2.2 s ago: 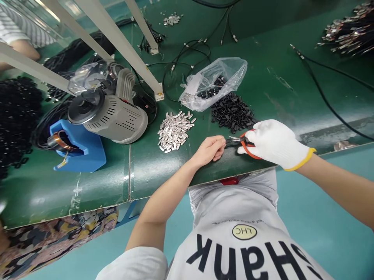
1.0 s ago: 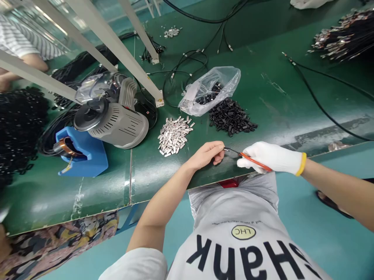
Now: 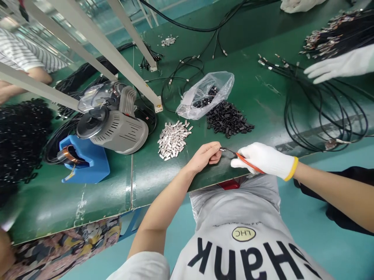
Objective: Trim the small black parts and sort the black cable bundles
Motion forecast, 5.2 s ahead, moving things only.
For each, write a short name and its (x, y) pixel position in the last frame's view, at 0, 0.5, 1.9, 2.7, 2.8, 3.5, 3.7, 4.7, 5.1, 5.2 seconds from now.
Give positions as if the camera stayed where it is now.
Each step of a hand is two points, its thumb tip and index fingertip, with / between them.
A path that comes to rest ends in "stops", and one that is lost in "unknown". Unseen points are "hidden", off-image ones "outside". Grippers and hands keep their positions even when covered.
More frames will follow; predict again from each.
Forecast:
red-handled pliers: (243, 159) (237, 154) (238, 156) (233, 153) (233, 153) (234, 157) (230, 154) (222, 149) stops
small black connector part: (222, 149) (220, 151) (216, 145) (216, 149) (216, 150) (215, 146) (216, 145) (208, 141) stops
left hand: (222, 146)/(216, 156) (221, 145)/(213, 155) (217, 142)/(210, 152) (218, 146)/(208, 154) (218, 146)/(209, 154) (217, 142)/(210, 151) (219, 146)/(215, 144) (213, 143)/(215, 146) (211, 144)/(211, 150) (212, 144)/(211, 150)
right hand: (233, 165)/(247, 166) (233, 161)/(246, 151) (226, 159)/(240, 166) (230, 156)/(244, 151) (230, 157)/(244, 152) (223, 161)/(237, 167) (226, 156)/(235, 157) (221, 149)/(231, 150) (219, 150)/(229, 151) (218, 152)/(229, 152)

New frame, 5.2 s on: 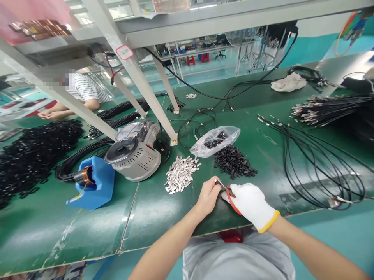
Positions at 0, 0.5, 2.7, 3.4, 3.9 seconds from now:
red-handled pliers: (228, 193) (236, 197) hidden (233, 185) (232, 185)
small black connector part: (217, 183) (220, 184) (224, 193) stops
left hand: (221, 185)/(220, 190) (223, 189)/(220, 194) (223, 198)/(218, 200) (225, 199)/(223, 202) (225, 197)/(224, 199)
right hand: (226, 193)/(236, 195) (225, 202)/(239, 210) unknown

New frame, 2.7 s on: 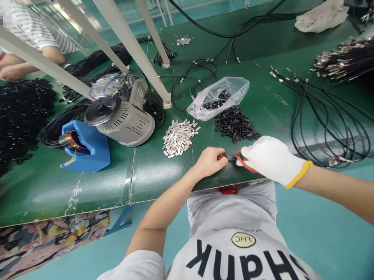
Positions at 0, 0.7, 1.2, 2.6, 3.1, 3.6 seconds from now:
red-handled pliers: hidden (236, 146) (234, 146) (246, 151) (246, 151) (242, 152)
left hand: (224, 159)/(218, 161) (226, 160)/(223, 163) (225, 158)/(225, 160) (227, 150)/(231, 150) (230, 153)/(230, 152) (229, 154)/(228, 152)

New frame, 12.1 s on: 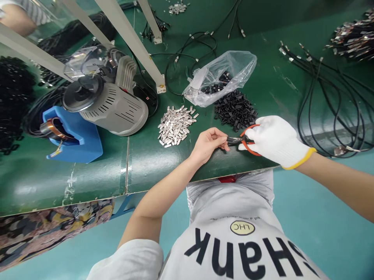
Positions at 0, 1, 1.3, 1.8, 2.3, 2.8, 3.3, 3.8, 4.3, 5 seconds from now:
red-handled pliers: (244, 140) (241, 140) (241, 136) (266, 126) (286, 118) (308, 109) (304, 110) (277, 95) (298, 91) (298, 92)
clear plastic bag of parts: (219, 78) (219, 78) (219, 78) (219, 78) (221, 64) (216, 61) stops
pile of small black parts: (235, 110) (235, 110) (235, 110) (235, 110) (235, 110) (235, 110) (242, 111) stops
left hand: (230, 137)/(225, 137) (229, 136)/(224, 136) (226, 134)/(221, 133) (221, 128)/(214, 108) (215, 54)/(211, 43) (221, 106)/(224, 102) (234, 97)/(237, 93) (237, 99)/(240, 96) (245, 120)/(255, 112) (241, 132)/(247, 119)
right hand: (243, 145)/(256, 142) (239, 149)/(252, 139) (239, 144)/(249, 135) (255, 126)/(259, 126) unknown

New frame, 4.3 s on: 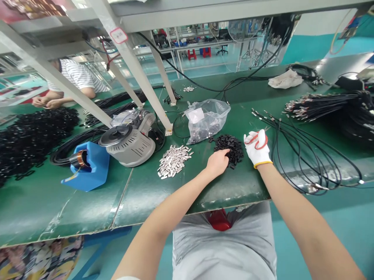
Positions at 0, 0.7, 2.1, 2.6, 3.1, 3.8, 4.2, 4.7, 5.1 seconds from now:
red-handled pliers: (258, 140) (259, 140) (236, 171) (235, 170) (231, 171) (228, 171) (226, 171) (236, 167) (231, 167)
left hand: (226, 158)/(233, 152) (221, 166)/(226, 157) (214, 163)/(214, 162) (215, 160)/(211, 161) (221, 167)/(217, 167) (218, 168)/(219, 168) (217, 170)/(221, 169) (217, 163)/(217, 161) (218, 161)/(215, 163)
right hand: (266, 130)/(254, 135) (267, 132)/(257, 136) (227, 172)/(229, 161) (226, 171)/(228, 162) (224, 172)/(224, 166) (229, 173)/(224, 168) (229, 174)/(224, 170) (229, 165)/(229, 162) (227, 171)/(235, 165)

